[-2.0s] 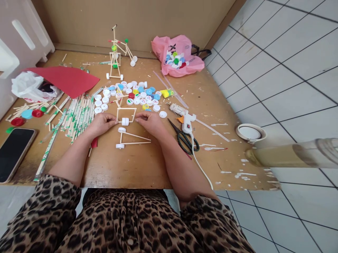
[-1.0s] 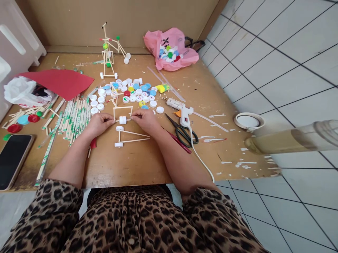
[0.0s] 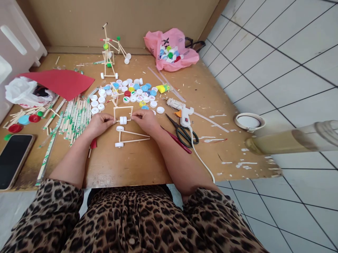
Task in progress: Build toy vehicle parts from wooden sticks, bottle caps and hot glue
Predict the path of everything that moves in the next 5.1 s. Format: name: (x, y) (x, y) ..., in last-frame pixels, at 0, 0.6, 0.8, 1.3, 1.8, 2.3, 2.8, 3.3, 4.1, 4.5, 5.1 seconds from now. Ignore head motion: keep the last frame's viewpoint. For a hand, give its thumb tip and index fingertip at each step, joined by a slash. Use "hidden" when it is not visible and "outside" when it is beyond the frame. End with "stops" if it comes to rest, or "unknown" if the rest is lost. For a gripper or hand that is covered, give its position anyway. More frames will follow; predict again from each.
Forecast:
left hand: (116, 121)/(116, 123) (116, 121)/(116, 123) (116, 121)/(116, 123) (116, 121)/(115, 124) (116, 121)/(115, 125) (116, 121)/(116, 123) (116, 121)/(115, 124) (115, 121)/(115, 123) (117, 120)/(117, 116) (122, 123)/(118, 119) (123, 122)/(123, 119)

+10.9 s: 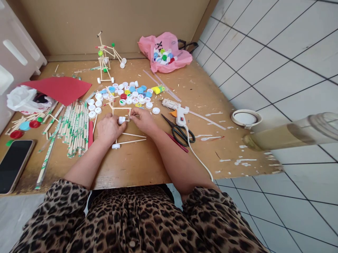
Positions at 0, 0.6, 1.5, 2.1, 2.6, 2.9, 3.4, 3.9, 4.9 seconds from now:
right hand: (129, 117)/(130, 118) (129, 117)/(130, 118) (129, 117)/(131, 118) (128, 117)/(131, 119) (128, 117)/(131, 119) (128, 117)/(130, 118) (128, 117)/(130, 118) (127, 120)/(126, 118) (122, 124)/(122, 120)

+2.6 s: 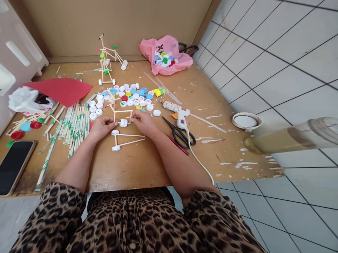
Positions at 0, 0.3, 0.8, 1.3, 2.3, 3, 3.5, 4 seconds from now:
right hand: (129, 119)/(131, 120) (129, 119)/(131, 120) (129, 119)/(131, 120) (128, 122)/(127, 120) (123, 126)/(122, 122) (123, 126)/(122, 123) (124, 123)/(124, 116) (129, 121)/(130, 123)

